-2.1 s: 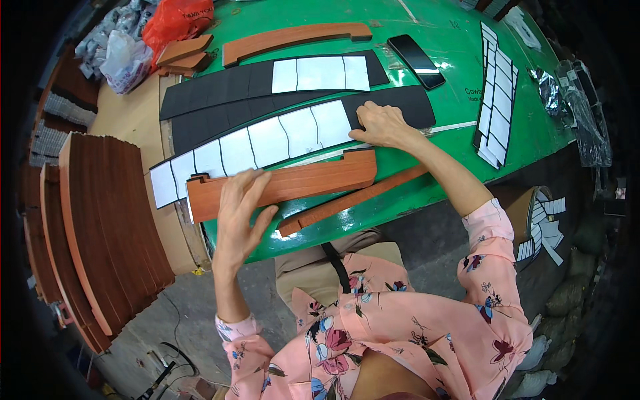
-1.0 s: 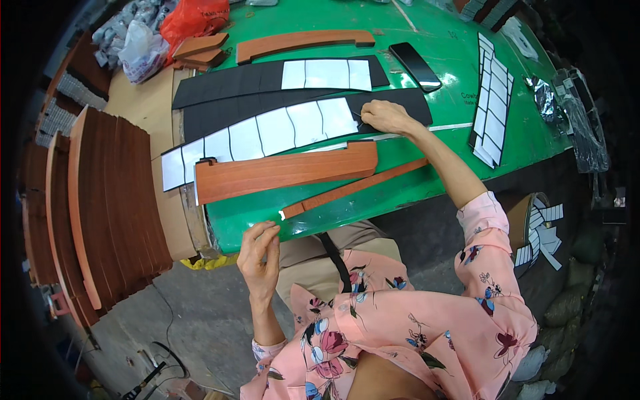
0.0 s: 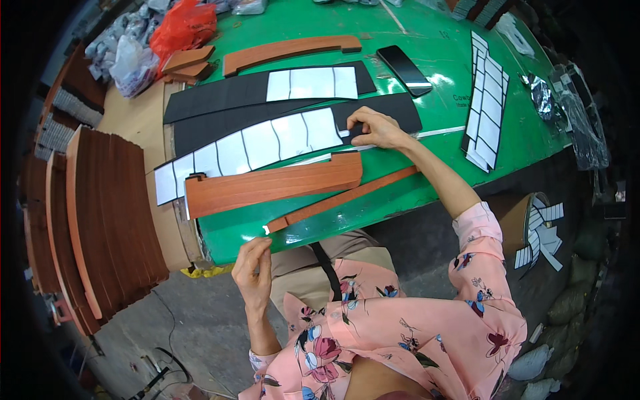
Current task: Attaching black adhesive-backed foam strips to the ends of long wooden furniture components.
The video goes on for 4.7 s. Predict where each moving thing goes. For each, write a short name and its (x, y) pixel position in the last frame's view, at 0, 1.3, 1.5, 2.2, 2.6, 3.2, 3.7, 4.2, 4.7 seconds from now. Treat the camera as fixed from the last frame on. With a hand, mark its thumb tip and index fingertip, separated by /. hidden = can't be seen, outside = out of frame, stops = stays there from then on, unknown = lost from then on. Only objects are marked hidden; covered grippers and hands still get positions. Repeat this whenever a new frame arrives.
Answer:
small black foam pad: (355, 129) (324, 225) (300, 216) (338, 214) (367, 183) (282, 226) (284, 227) (280, 229) (287, 226)
left hand: (266, 251)/(267, 242) (317, 231)/(313, 224) (303, 222)/(304, 219) (336, 255)/(329, 227) (277, 232)/(263, 217) (287, 231)/(276, 222) (289, 232)/(278, 223) unknown
right hand: (354, 143)/(350, 131) (330, 225)/(329, 221) (328, 202)/(317, 188) (345, 217)/(334, 208) (372, 187)/(363, 175) (294, 229)/(283, 219) (293, 231)/(282, 223) (293, 232)/(281, 223) (298, 229)/(287, 211)

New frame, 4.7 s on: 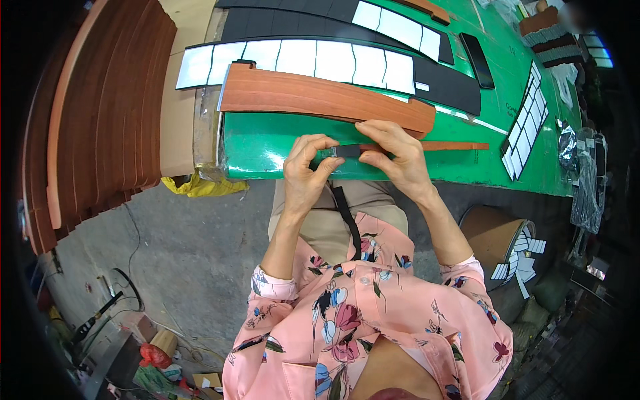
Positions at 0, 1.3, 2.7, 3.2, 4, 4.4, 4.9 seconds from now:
small black foam pad: (347, 151) (337, 153) (336, 140) (334, 139) (329, 157) (332, 152) (332, 159)
right hand: (361, 158)/(358, 134) (357, 158)/(358, 146) (357, 150)/(356, 138) (356, 148)/(356, 139) (352, 162)/(354, 151) (355, 161)/(356, 147) (359, 171)/(356, 157)

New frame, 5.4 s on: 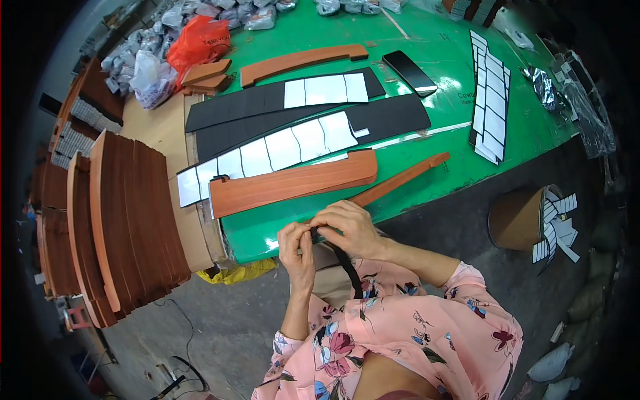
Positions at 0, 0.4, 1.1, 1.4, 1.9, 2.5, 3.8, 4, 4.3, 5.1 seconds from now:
long curved wooden piece: (380, 191) (381, 193) (375, 192) stops
small black foam pad: (315, 233) (313, 230) (311, 223) (307, 223) stops
black foam strip: hidden hidden hidden hidden hidden (282, 114) (281, 110) (282, 110) (277, 105) (359, 254)
left hand: (307, 232)/(307, 228) (328, 236)/(318, 227) (309, 228)/(306, 210) (314, 229)/(303, 216) (317, 231)/(304, 215) (268, 130)/(271, 118) (267, 130)/(272, 116) (263, 132)/(271, 117) (266, 133)/(271, 114) (348, 262)/(344, 256)
right hand: (322, 230)/(320, 224) (346, 213)/(340, 209) (397, 148)/(391, 148) (374, 122)/(373, 129) (296, 109)/(297, 109) (293, 114)/(295, 117) (284, 117)/(279, 114) (285, 112)/(289, 104) (278, 106)/(283, 92) (376, 253)/(367, 231)

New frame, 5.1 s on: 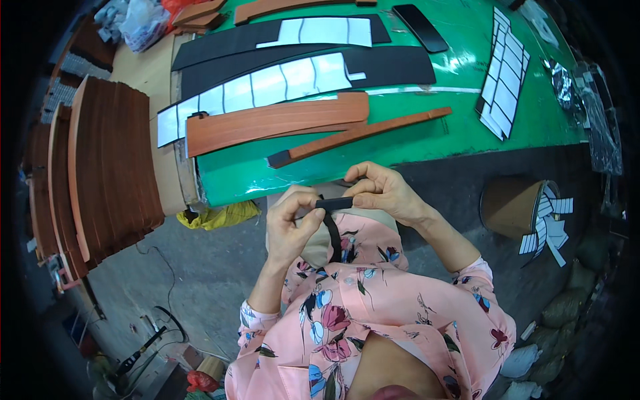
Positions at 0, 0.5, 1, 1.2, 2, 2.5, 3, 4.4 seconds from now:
long curved wooden piece: (362, 132) (362, 132) (362, 132) (366, 132) (316, 155) (311, 155) hidden (309, 156)
small black foam pad: (279, 158) (279, 158) (279, 158) (278, 160) (219, 163) (220, 164) hidden (218, 164)
black foam strip: (335, 203) (374, 199) (405, 166) (456, 115) (407, 146) (396, 148) stops
left hand: (321, 211)/(317, 204) (359, 209)/(354, 203) (348, 175)/(342, 157) (380, 142)/(390, 119) (377, 157)/(380, 127) (380, 157)/(378, 124) unknown
right hand: (354, 204)/(347, 179) (389, 195)/(407, 149) (406, 179)/(408, 167) (455, 123)/(458, 112) (409, 155)/(409, 139) (401, 155)/(400, 142) stops

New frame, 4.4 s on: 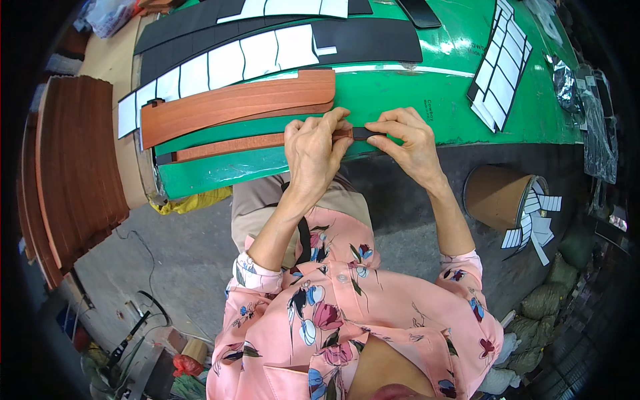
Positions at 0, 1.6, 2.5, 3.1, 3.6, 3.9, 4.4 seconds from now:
long curved wooden piece: (268, 141) (269, 139) (279, 136) (238, 115) (245, 109) (249, 122) (266, 138)
stack of curved wooden pieces: (236, 104) (236, 104) (236, 104) (236, 104) (234, 97) (238, 100) (253, 119)
small black foam pad: (165, 158) (166, 159) (182, 151) (141, 119) (148, 121) (152, 122) (178, 169)
black foam strip: (364, 133) (366, 132) (375, 133) (336, 72) (344, 80) (349, 84) (364, 113)
left hand: (348, 141)/(345, 113) (352, 139)/(352, 127) (228, 165)/(212, 155) (140, 132)/(138, 128) (153, 121)/(160, 128) (157, 143)/(158, 130) (149, 177)/(162, 136)
right hand: (371, 142)/(372, 126) (382, 139)/(382, 124) (378, 130)/(377, 127) (362, 86)/(368, 73) (340, 81)/(341, 88) (351, 105)/(359, 79) (373, 113)/(380, 77)

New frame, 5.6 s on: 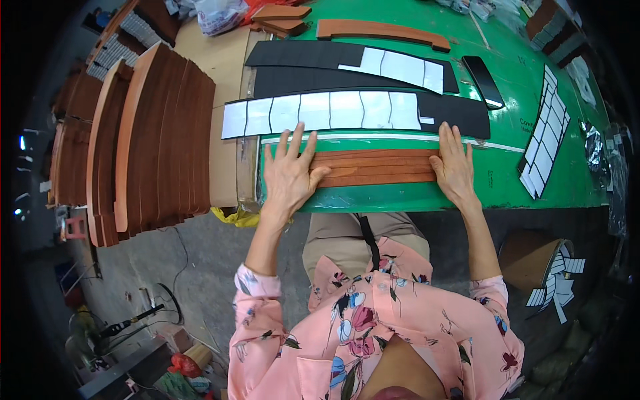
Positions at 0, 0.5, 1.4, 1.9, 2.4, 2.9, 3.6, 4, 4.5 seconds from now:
long curved wooden piece: (375, 181) (377, 177) (387, 45) (385, 16) (390, 17) (386, 24) (390, 17) stops
stack of curved wooden pieces: (375, 162) (374, 162) (385, 63) (383, 33) (388, 32) (383, 38) (388, 27) stops
long curved wooden piece: hidden hidden hidden hidden hidden hidden (130, 132) (214, 110) (397, 145)
left hand: (321, 162)/(308, 127) (260, 146)/(267, 154) (296, 51)/(291, 42) (315, 17)/(318, 21) (316, 17)/(320, 22) (336, 21)/(327, 24) (143, 140)/(124, 132) (225, 149)/(190, 125) (355, 200)/(349, 173)
right hand: (429, 155)/(444, 126) (473, 149)/(463, 158) (479, 68)/(471, 69) (457, 35)/(454, 42) (455, 34)/(451, 42) (469, 44)/(465, 50) (472, 76)/(468, 70) (377, 136)/(369, 122) (402, 180)/(398, 158)

